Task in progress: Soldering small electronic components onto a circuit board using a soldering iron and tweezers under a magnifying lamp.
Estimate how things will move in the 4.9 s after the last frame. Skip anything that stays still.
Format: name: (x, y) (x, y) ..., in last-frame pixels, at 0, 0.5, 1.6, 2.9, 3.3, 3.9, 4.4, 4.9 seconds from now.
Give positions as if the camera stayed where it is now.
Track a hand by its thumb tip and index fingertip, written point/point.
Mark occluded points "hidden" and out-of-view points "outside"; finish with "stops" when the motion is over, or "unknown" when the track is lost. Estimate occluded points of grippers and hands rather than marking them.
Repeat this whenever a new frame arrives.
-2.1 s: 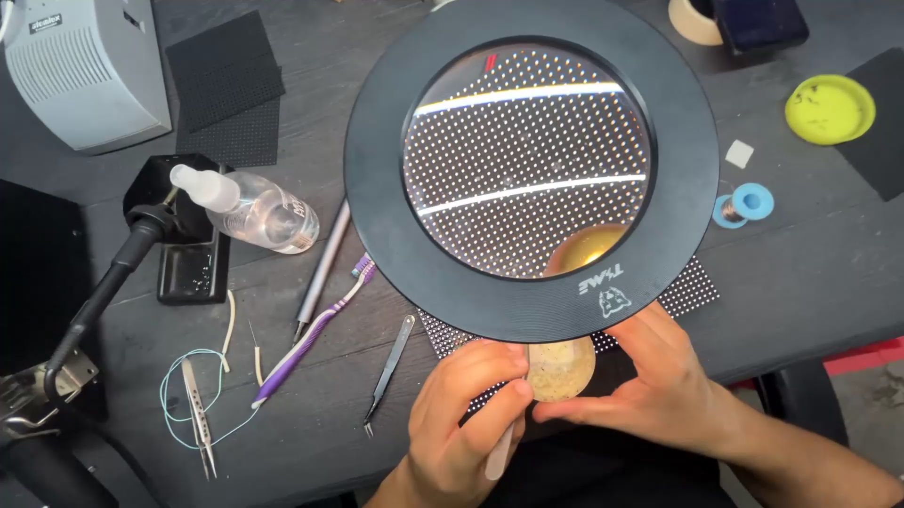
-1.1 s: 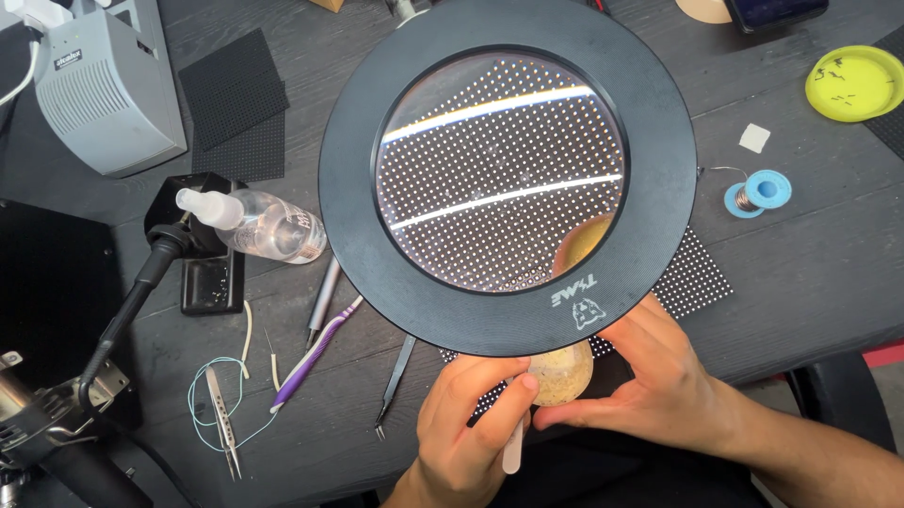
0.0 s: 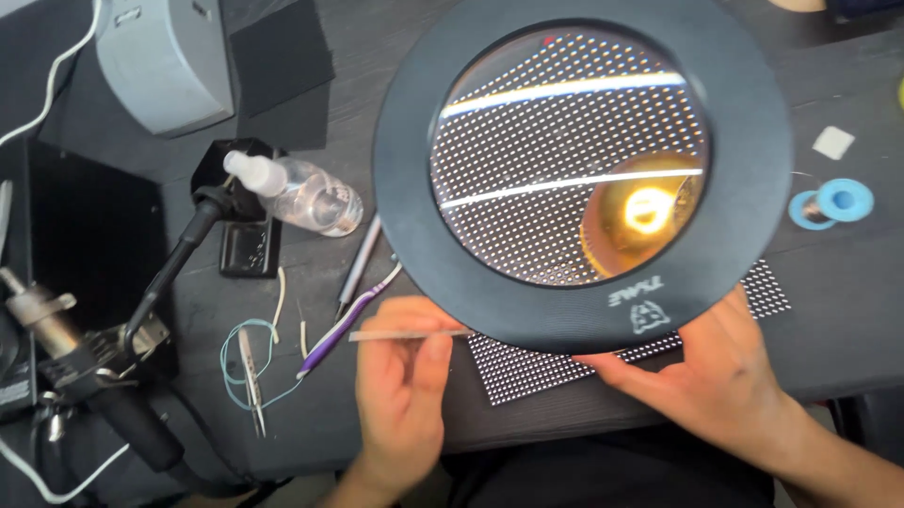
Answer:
round tin of yellow flux paste: (607, 316) (613, 282) stops
silver curved tweezers with holes: (417, 334) hidden (416, 304) (414, 306) (405, 303) (395, 293) (411, 284) (403, 275)
left hand: (433, 340)/(433, 324) (444, 319)/(444, 313) (435, 316)/(445, 314) (437, 324)/(447, 318) (432, 315)/(439, 317) (425, 302)/(428, 299) (438, 304)/(433, 307) (431, 316)/(443, 297)
right hand: (585, 354)/(636, 301) (601, 340)/(648, 304) (460, 470)/(520, 453) (430, 477)/(501, 441) (428, 502)/(499, 447) (493, 489)/(516, 495) (543, 457)/(557, 439) (551, 446)/(565, 435)

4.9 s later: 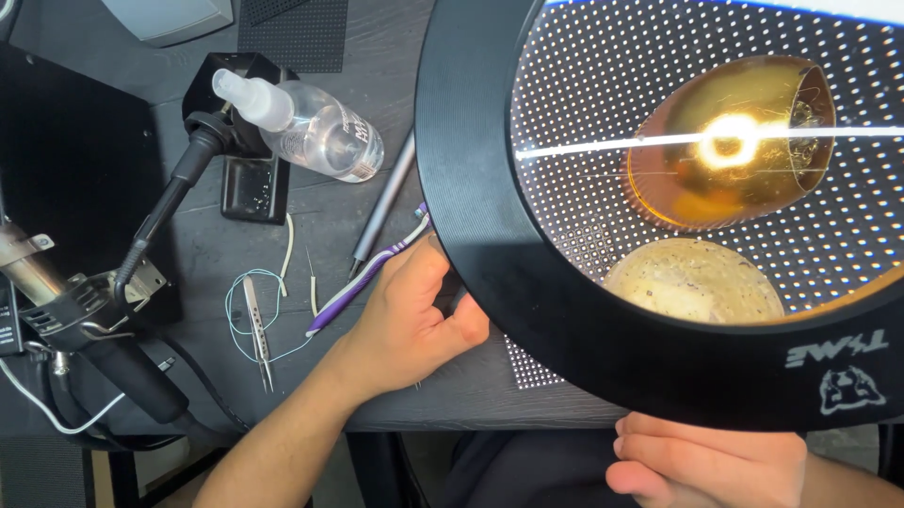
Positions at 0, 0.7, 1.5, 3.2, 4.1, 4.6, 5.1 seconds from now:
silver curved tweezers with holes: (457, 256) (442, 240) (412, 296) stops
black-handled soldering iron: (185, 174) (185, 174) (185, 174) outside outside outside (821, 431)
blue spool of solder wire: hidden hidden hidden hidden outside (450, 463) (453, 356)
left hand: (471, 299)/(488, 279) (461, 276)/(449, 247) (390, 341)/(363, 346) outside outside (460, 441)/(485, 372) (466, 363)/(510, 327)
right hand: (608, 471)/(621, 454) (603, 473)/(617, 441) outside unknown

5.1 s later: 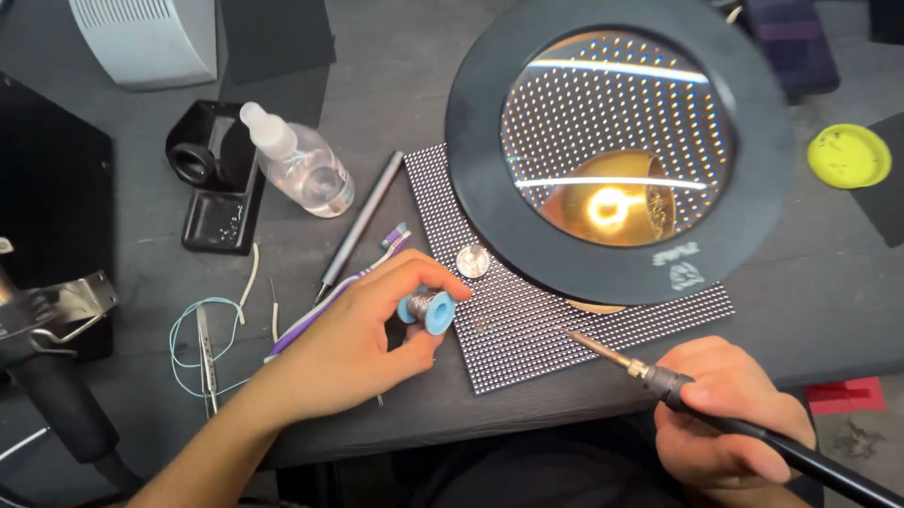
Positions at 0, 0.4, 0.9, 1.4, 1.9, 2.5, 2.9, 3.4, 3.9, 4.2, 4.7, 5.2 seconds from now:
dark metal tweezers: (404, 338) (404, 338) (404, 338) (404, 338) (404, 338) (404, 338) (404, 338) (404, 338) (404, 338) (410, 336) (438, 315) (476, 336)
black-handled soldering iron: (685, 395) (635, 374) (607, 364) (581, 362) (577, 361) (574, 360) (573, 360) (581, 364) (604, 400) (590, 400) (569, 373) (569, 365)
blue spool of solder wire: (428, 310) (399, 311) (416, 331) (430, 346) (437, 345) (441, 345) (440, 343) (372, 312) (344, 320) (343, 310) stops
left hand: (430, 336)/(465, 303) (402, 328)/(416, 297) (445, 323)/(440, 315) (447, 316)/(432, 332) (444, 317)/(430, 331) (444, 317)/(429, 331) (436, 313)/(421, 328) (385, 301)/(365, 286) (387, 317)/(368, 295) (399, 349)/(396, 315) (434, 298)/(420, 284) (469, 304)/(466, 289)
right hand: (774, 472)/(703, 394) (708, 439)/(672, 394) (651, 371)/(638, 362) (654, 369)/(633, 362) (656, 369)/(630, 362) (657, 368)/(632, 363) (657, 368)/(631, 364) (629, 415)/(610, 393) (637, 425)/(617, 417) (608, 418)/(610, 404) (602, 408)/(593, 373) (589, 390)/(621, 439)

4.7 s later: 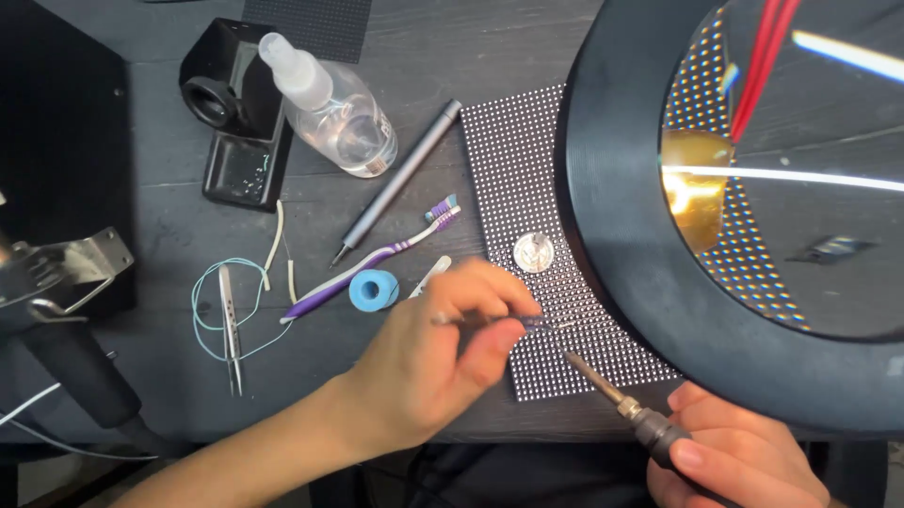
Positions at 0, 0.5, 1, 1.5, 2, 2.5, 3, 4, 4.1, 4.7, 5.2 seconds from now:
dark metal tweezers: (494, 322) (532, 333) (543, 339) (549, 345) (553, 347) stops
black-handled soldering iron: (667, 442) (658, 423) (660, 421) (655, 421) (652, 422) (648, 426) (639, 412) stops
left hand: (507, 332)/(490, 313) (543, 331)/(543, 314) (547, 324)/(551, 314) (558, 328)/(549, 318) (559, 329)/(550, 321) (561, 324)/(552, 323) stops
right hand: (699, 483)/(692, 435) (661, 422)/(690, 482) (663, 424)/(666, 460) (655, 425)/(711, 489) (651, 426)/(672, 482) (672, 455)/(669, 383) (663, 476)/(648, 413) (662, 475)/(652, 416) (662, 473)/(656, 414) (653, 473)/(650, 426) (651, 474)/(646, 425)

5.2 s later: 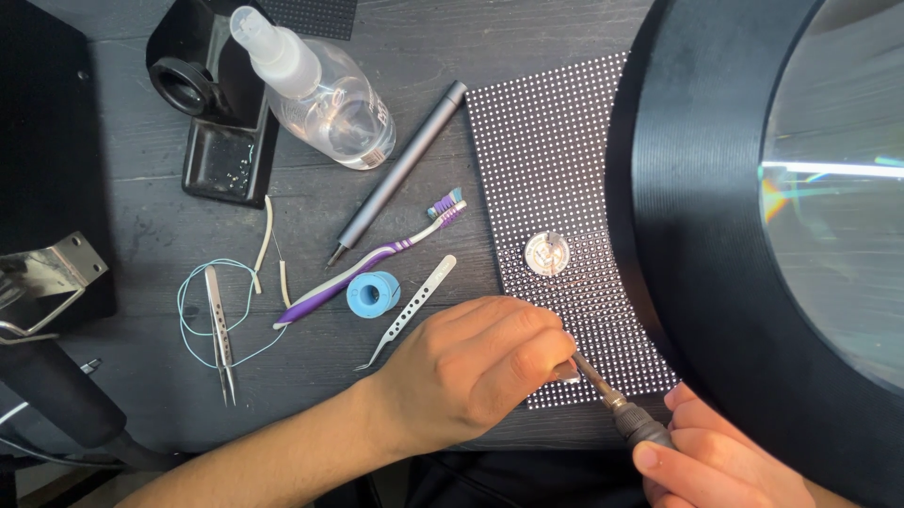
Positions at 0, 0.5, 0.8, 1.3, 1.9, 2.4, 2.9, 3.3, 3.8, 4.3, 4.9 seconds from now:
dark metal tweezers: (568, 377) (568, 376) (565, 372) (423, 282) (454, 281) hidden hidden hidden hidden (455, 317) (455, 317)
black-handled soldering iron: (647, 432) (646, 432) (654, 440) (705, 454) (821, 502) outside (894, 498) (854, 497) (860, 485) (847, 479) (844, 475)
small round silver disc: (547, 254) (547, 254) (547, 254) (547, 254) (547, 254) (552, 268) (626, 412) (654, 442) (641, 433) (639, 427) (617, 400)
left hand: (577, 358)/(564, 351) (578, 359)/(565, 352) (573, 359)/(564, 352) (468, 323)/(480, 295) (485, 351)/(460, 334) (554, 303)/(569, 296) (636, 470)/(724, 469) outside/(768, 507) (633, 502)/outside outside (634, 462)/(701, 476)
right hand: (660, 494)/(656, 445) (664, 487)/(660, 441) (674, 500)/(672, 450) (723, 490)/(724, 460) outside outside outside outside (765, 492)/outside (750, 479)/(811, 506) (756, 480)/(808, 502)

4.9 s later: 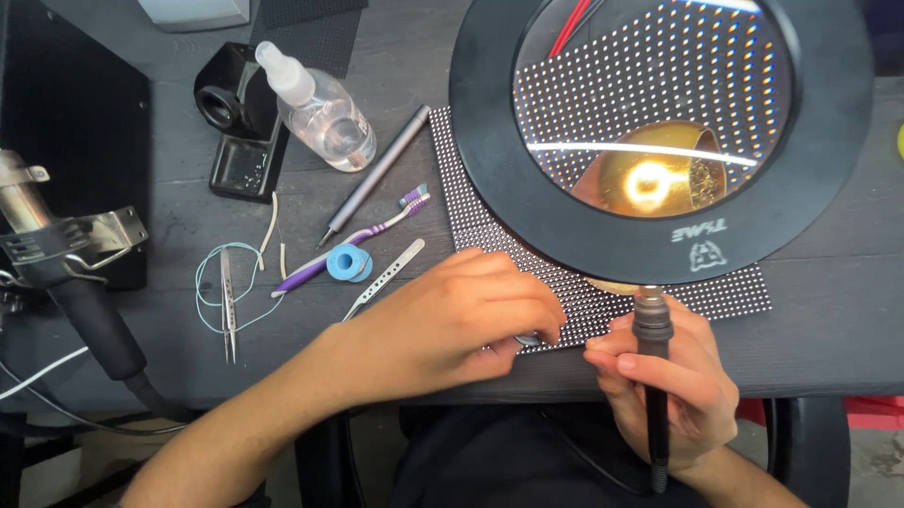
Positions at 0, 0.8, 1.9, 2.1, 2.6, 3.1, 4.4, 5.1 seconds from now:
black-handled soldering iron: (653, 346) (693, 385) (238, 321) (266, 301) (221, 306) (110, 332) (327, 293) (426, 327)
blue spool of solder wire: (349, 262) (349, 262) (349, 262) (349, 262) (349, 262) (326, 270) (500, 373) (532, 413)
left hand: (509, 346)/(545, 343) (469, 352)/(524, 334) (161, 385)/(144, 331) (170, 341)/(180, 301) (136, 378)/(145, 338) (123, 416)/(113, 388) (366, 415)/(375, 355) (454, 412)/(445, 402)
right hand: (601, 361)/(627, 366) (632, 405)/(667, 407) (631, 468)/(625, 477) (619, 438)/(635, 467) (470, 454)/(564, 463) (309, 312)/(282, 249) (446, 420)/(461, 385) (486, 433)/(473, 388)

